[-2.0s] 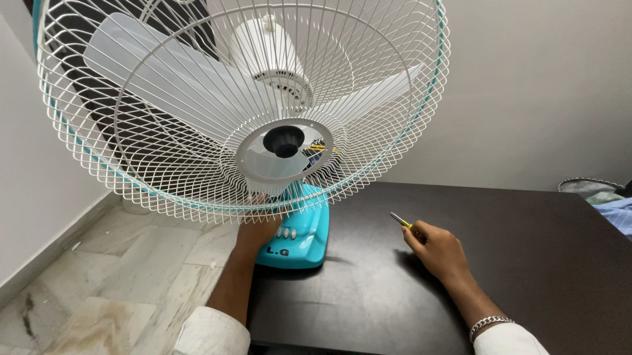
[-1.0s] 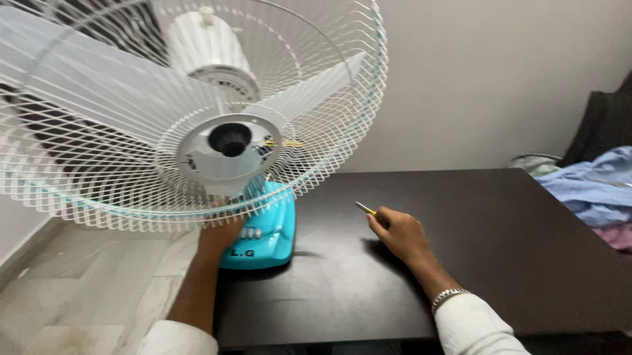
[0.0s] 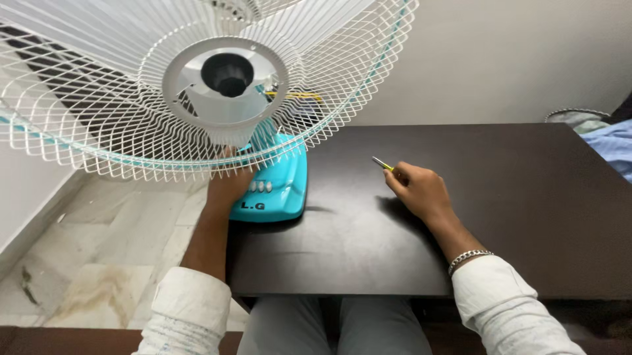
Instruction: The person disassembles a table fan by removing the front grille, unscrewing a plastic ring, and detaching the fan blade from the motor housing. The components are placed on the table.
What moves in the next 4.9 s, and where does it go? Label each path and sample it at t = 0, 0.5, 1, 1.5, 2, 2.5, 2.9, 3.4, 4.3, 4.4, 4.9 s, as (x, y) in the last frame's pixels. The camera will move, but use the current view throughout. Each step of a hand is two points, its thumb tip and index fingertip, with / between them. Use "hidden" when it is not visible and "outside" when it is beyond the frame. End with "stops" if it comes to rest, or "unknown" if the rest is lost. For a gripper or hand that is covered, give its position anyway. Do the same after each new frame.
left hand: (254, 165)/(249, 152) (258, 161)/(251, 153) (257, 166)/(254, 156) (258, 161)/(249, 148) (257, 162)/(250, 152) (243, 162)/(240, 153) (249, 159)/(244, 155) (252, 161)/(246, 153) (259, 162)/(254, 150) (258, 162)/(253, 152) (230, 152)/(225, 142)

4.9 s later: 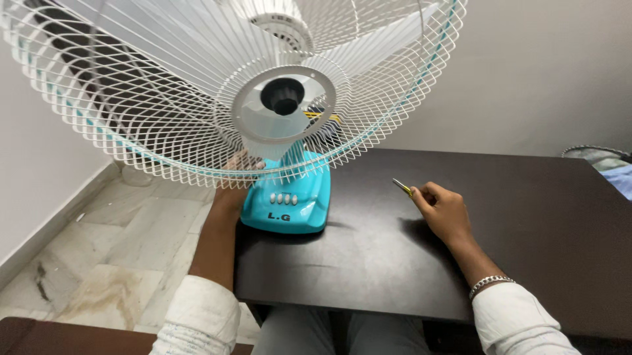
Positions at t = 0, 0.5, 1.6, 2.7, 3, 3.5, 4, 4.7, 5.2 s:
yellow screwdriver: (407, 189) (414, 200) (438, 241) stops
white wire front grille: (283, 106) (283, 106) (279, 124) (275, 127) (273, 126) (274, 124) (283, 118) (278, 123) (277, 121)
teal plastic ring: (252, 173) (252, 173) outside outside outside outside outside hidden hidden
left hand: (259, 167)/(255, 157) (139, 162)/(159, 152) (65, 144)/(96, 125) (76, 149)/(96, 124) (74, 151)/(100, 126) (72, 143)/(100, 134) outside outside outside
right hand: (412, 190)/(419, 198) (417, 173)/(422, 179) (439, 111)/(419, 100) (427, 106)/(411, 107) (431, 105)/(414, 109) (428, 107)/(417, 106) (472, 55)/(464, 43) outside outside

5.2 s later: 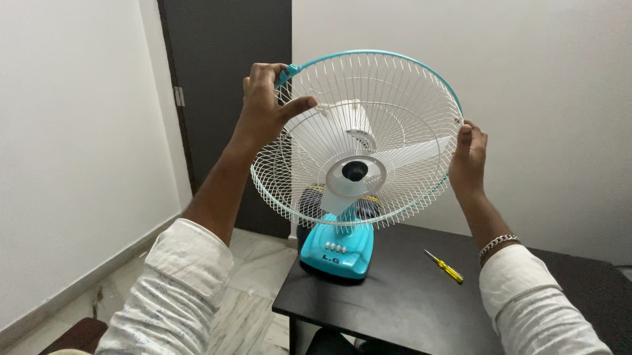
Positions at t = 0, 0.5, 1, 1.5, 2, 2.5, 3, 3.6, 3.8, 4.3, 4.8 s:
left hand: (313, 106)/(284, 76) (311, 96)/(284, 73) (324, 102)/(291, 69) (315, 100)/(285, 70) (276, 216)/(259, 199) (289, 214)/(276, 206) (290, 213)/(272, 208) (291, 215)/(276, 207) (269, 200)/(261, 189) (267, 184)/(250, 170) (274, 182)/(250, 165)
right hand: (468, 130)/(461, 124) (463, 131)/(467, 130) (462, 134)/(462, 132) (464, 139)/(461, 132) (428, 211)/(420, 201) (402, 211)/(407, 209) (401, 206)/(410, 206) (403, 203)/(418, 199) (422, 204)/(422, 199) (428, 195)/(436, 189) (431, 193)/(440, 183)

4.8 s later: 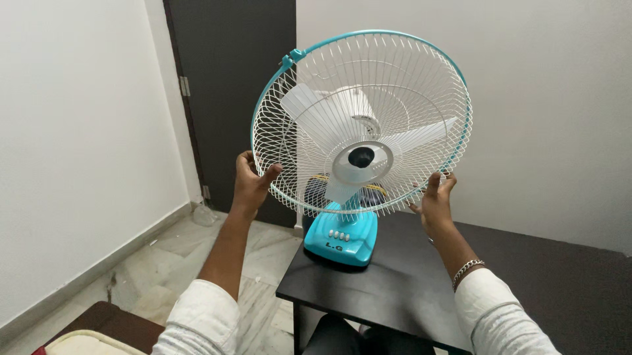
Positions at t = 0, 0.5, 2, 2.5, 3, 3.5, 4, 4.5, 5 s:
white wire front grille: (362, 163) (363, 160) (358, 181) (370, 201) (433, 210) (494, 251) (575, 222) (613, 268) (604, 268)
teal plastic ring: (366, 32) (369, 30) (372, 99) (390, 126) (427, 214) (500, 351) (451, 325) (443, 315) (450, 312)
left hand: (279, 167)/(254, 151) (310, 90)/(275, 47) (311, 108)/(285, 76) (311, 143)/(287, 116) (368, 216)/(343, 174) (448, 288)/(459, 248) (413, 227)/(399, 195) (412, 208)/(396, 193) (419, 207)/(404, 194)
right hand: (438, 177)/(446, 168) (438, 176)/(442, 170) (452, 182)/(455, 173) (494, 197)/(481, 181) (554, 221)/(511, 210) (628, 289)/(575, 273) outside outside (616, 340)/outside

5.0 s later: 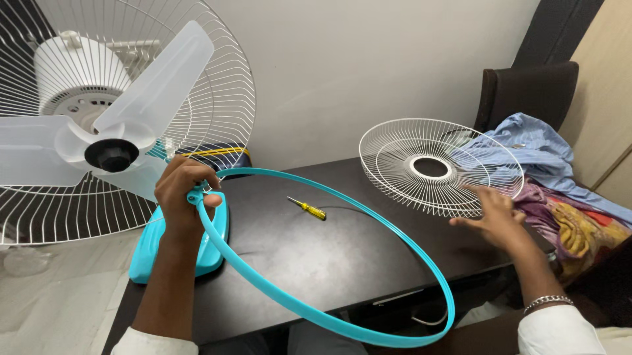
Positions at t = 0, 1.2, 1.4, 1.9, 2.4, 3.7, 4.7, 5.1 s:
yellow screwdriver: (308, 208) (308, 208) (308, 208) (308, 208) (311, 206) (339, 237) (332, 217) (335, 219)
white wire front grille: (433, 169) (423, 161) stops
teal plastic ring: (301, 309) (282, 330) (282, 343) (295, 353) (307, 286) (319, 227) (318, 206) (321, 210)
left hand: (223, 199)/(211, 182) (213, 208)/(200, 198) (222, 198)/(206, 194) (221, 227)/(229, 205) (203, 243)/(216, 226) (301, 242)/(304, 222) (306, 219)/(304, 209) (309, 222)/(306, 212)
right hand: (452, 225)/(467, 188) (435, 203)/(448, 179) (415, 221)/(422, 205) (408, 214)/(407, 206) (324, 212)/(325, 195) (337, 245)/(341, 232) (334, 225)/(331, 216) (339, 227)/(336, 219)

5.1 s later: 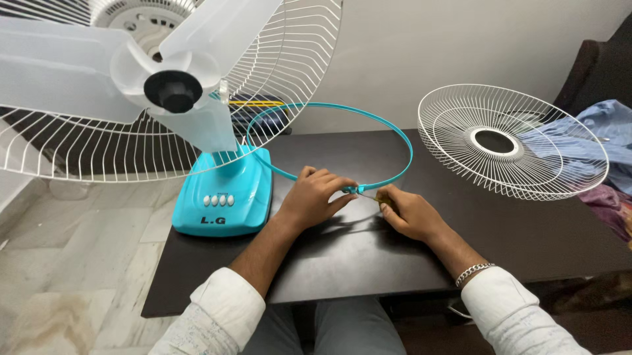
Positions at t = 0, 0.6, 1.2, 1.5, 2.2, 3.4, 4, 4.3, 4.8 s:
yellow screwdriver: (381, 198) (386, 203) (387, 206) (385, 208) (375, 204) (387, 169) (383, 191) (380, 196) (376, 204)
teal plastic ring: (369, 187) (369, 190) (365, 190) (364, 193) (355, 194) (358, 177) (353, 178) (354, 186) (351, 195)
left hand: (355, 198)/(352, 187) (351, 200)/(354, 188) (350, 202)/(350, 185) (351, 205)/(351, 190) (347, 206)/(346, 192) (346, 188)/(344, 173) (339, 190)/(335, 176) (344, 197)/(338, 183) (339, 206)/(338, 191)
right hand: (383, 207)/(380, 199) (382, 206)/(378, 195) (385, 211)/(380, 195) (380, 214)/(375, 198) (371, 207)/(365, 202) (394, 171)/(385, 167) (375, 193)/(372, 183) (377, 197)/(371, 187) (381, 199)/(372, 192)

